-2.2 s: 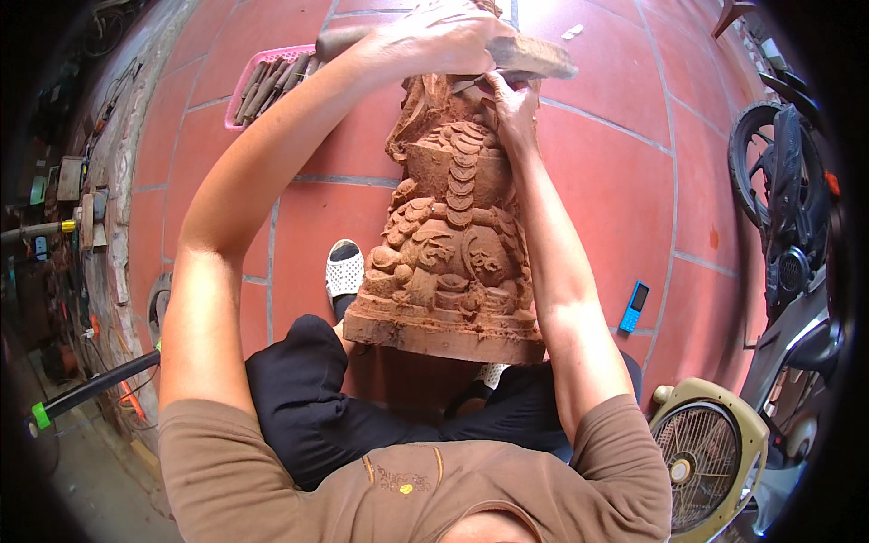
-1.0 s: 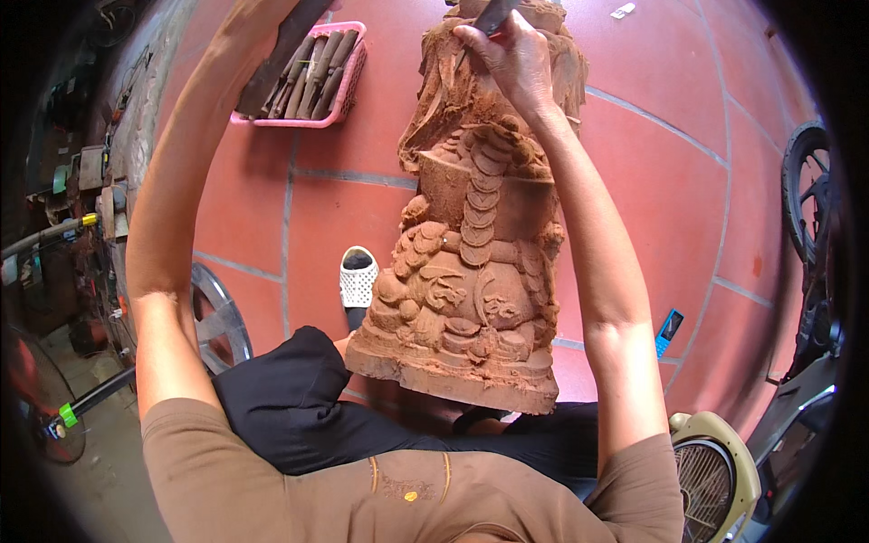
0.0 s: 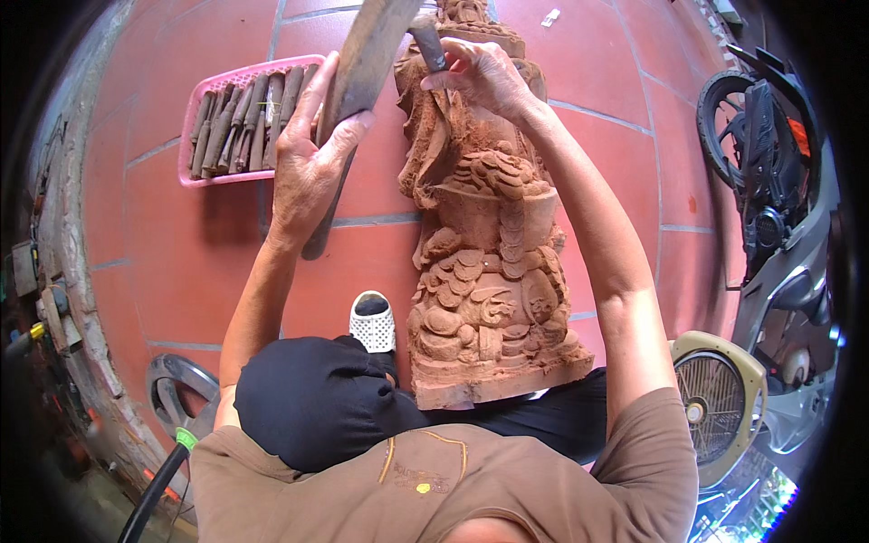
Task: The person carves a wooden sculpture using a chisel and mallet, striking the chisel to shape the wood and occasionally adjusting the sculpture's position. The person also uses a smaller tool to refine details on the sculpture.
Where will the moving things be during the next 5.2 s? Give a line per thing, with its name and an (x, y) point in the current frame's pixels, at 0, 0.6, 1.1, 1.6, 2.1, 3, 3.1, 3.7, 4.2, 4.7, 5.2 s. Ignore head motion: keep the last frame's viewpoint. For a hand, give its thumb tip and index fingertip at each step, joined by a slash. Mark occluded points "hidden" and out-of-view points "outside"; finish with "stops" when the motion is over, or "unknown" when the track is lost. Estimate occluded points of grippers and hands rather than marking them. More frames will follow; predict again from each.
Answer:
long flat wooden mallet: (350, 98) (331, 97) (360, 108) (359, 97) (361, 98) (337, 112) (337, 115) (365, 129) (359, 134) (360, 141) (374, 145)
wooden-handled chisel: (436, 61) (485, 64) (444, 70) (432, 76) (442, 73) (466, 95) (450, 99) (447, 102) (470, 116) (459, 120) (457, 128)
left hand: (362, 118)/(332, 57) (348, 119)/(310, 60) (369, 141)/(344, 75) (358, 130)/(333, 69) (366, 138)/(342, 71) (350, 137)/(320, 80) (351, 138)/(318, 80) (375, 163)/(363, 85) (367, 168)/(361, 92) (367, 174)/(365, 98) (368, 186)/(381, 110)
right hand: (424, 85)/(430, 58) (466, 71)/(474, 60) (430, 90)/(445, 72) (421, 92)/(428, 66) (430, 94)/(437, 67) (447, 107)/(456, 91) (432, 111)/(445, 95) (425, 116)/(437, 97) (446, 123)/(455, 109) (438, 126)/(446, 119) (443, 129)/(445, 117)

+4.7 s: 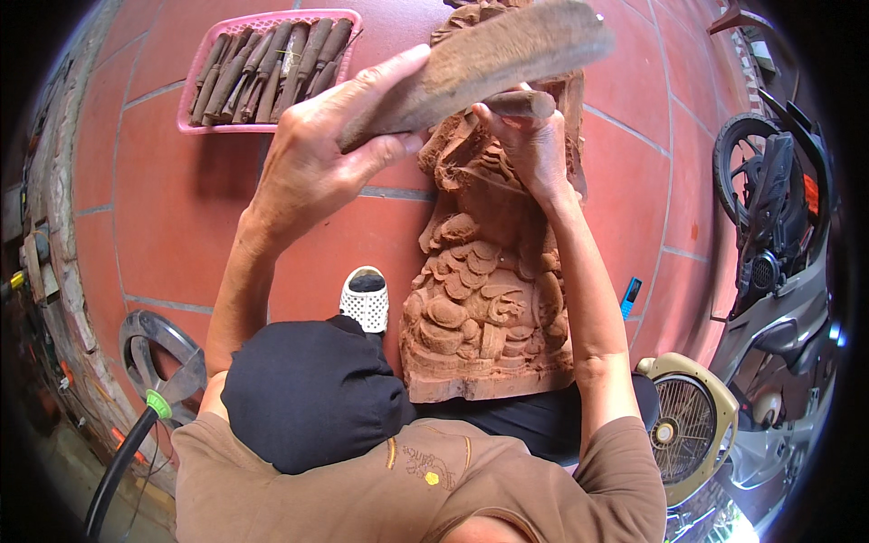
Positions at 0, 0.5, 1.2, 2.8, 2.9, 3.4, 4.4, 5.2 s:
long flat wooden mallet: (405, 105) (424, 116) (385, 94) (375, 149) (373, 139) (304, 84) (353, 174) (340, 203)
wooden-handled chisel: (500, 105) (496, 112) (490, 123) (490, 149) (487, 142) (495, 101) (412, 184) (438, 89)
left hand: (404, 143)/(421, 58) (403, 157)/(437, 75) (388, 120)/(417, 40) (372, 168)/(409, 96) (372, 160)/(406, 87) (347, 107)/(337, 31) (374, 201)/(359, 147) (453, 86)/(456, 73)
right hand: (476, 106)/(485, 100) (480, 110)/(484, 98) (465, 127)/(476, 116) (461, 145)/(466, 124) (461, 143)/(466, 125) (480, 108)/(477, 92) (432, 177)/(418, 155) (552, 121)/(549, 109)

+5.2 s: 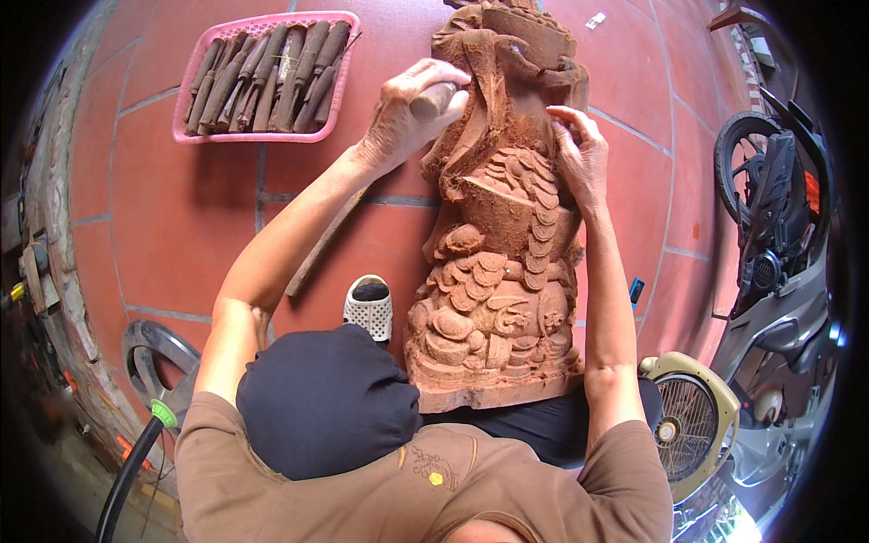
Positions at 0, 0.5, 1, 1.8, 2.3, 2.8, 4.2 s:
wooden-handled chisel: (440, 96) (433, 131) (433, 145) (437, 99) (433, 126) (433, 119) (393, 143)
left hand: (455, 93)/(458, 80) (443, 128)/(458, 113) (439, 147)/(461, 133) (441, 111)/(462, 100) (440, 138)/(453, 127) (445, 133)/(460, 119) (414, 138)/(419, 132)
right hand: (555, 127)/(553, 114) (565, 126)/(584, 103) stops

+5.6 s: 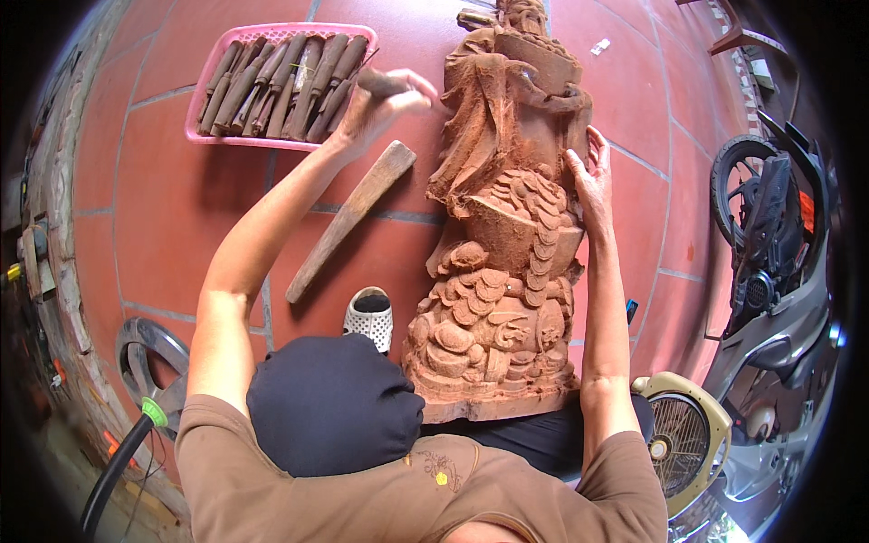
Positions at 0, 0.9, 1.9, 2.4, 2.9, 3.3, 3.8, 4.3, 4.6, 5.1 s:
wooden-handled chisel: (395, 88) (423, 74) (402, 117) (376, 105) (408, 65) (411, 66) (424, 72) (428, 94) (425, 77) (417, 78)
left hand: (429, 95)/(436, 93) (444, 85)/(449, 79) (423, 125)/(428, 116) (416, 100)/(419, 90) (450, 70)/(452, 66) (448, 72)/(452, 67) (452, 71)/(455, 64) (459, 92)/(463, 87) (455, 78)/(459, 72) (455, 78)/(458, 74)

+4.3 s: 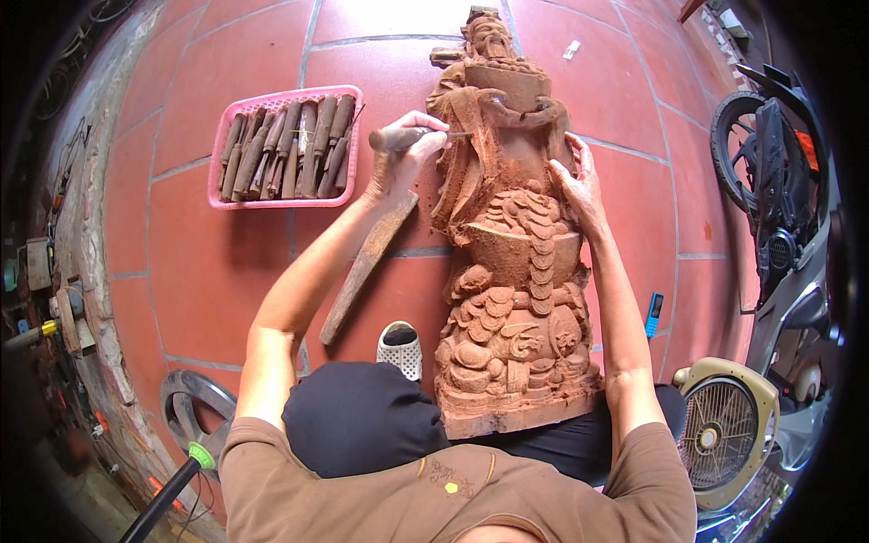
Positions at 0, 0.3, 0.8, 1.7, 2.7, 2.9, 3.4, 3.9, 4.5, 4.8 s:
wooden-handled chisel: (413, 137) (407, 122) (400, 125) (418, 124) (412, 107) (424, 111) (415, 114) (408, 135) (444, 100) (451, 58)
left hand: (439, 130)/(442, 125) (433, 118)/(436, 111) (432, 118)/(435, 114) (448, 119)/(450, 117) (448, 114)/(445, 112) (454, 109)/(449, 107) (450, 110)/(445, 111) (446, 137)/(441, 137) (482, 106)/(471, 103) (509, 71)/(488, 68)
right hand: (551, 163)/(566, 134) (549, 162)/(564, 133) (550, 163)/(565, 134) (548, 162)/(564, 133) (611, 395)/(612, 391) (573, 426)/(574, 425) (568, 406)/(568, 404) (576, 377)/(576, 375) (582, 366)/(581, 362) (643, 345)/(644, 336)

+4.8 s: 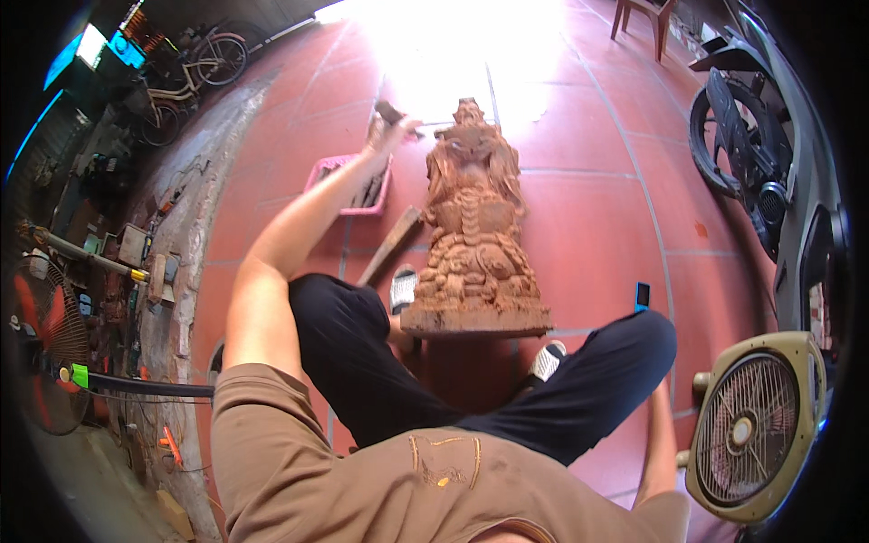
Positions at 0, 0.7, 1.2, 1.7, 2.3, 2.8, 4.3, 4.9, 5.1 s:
wooden-handled chisel: (395, 118) (413, 139) (416, 149) (427, 150) (444, 160) (445, 161) (461, 157) (478, 167) (482, 166)
left hand: (417, 118)/(414, 120) (431, 141)/(428, 142) (434, 154)/(433, 155) (438, 157)/(438, 156) (448, 162)/(450, 156) (453, 170)/(450, 165) (455, 167)/(461, 159) (364, 258)/(363, 244) (388, 280)/(376, 261)
right hand: (632, 335)/(633, 328) (493, 184)/(503, 163) (489, 186)/(495, 167) unknown

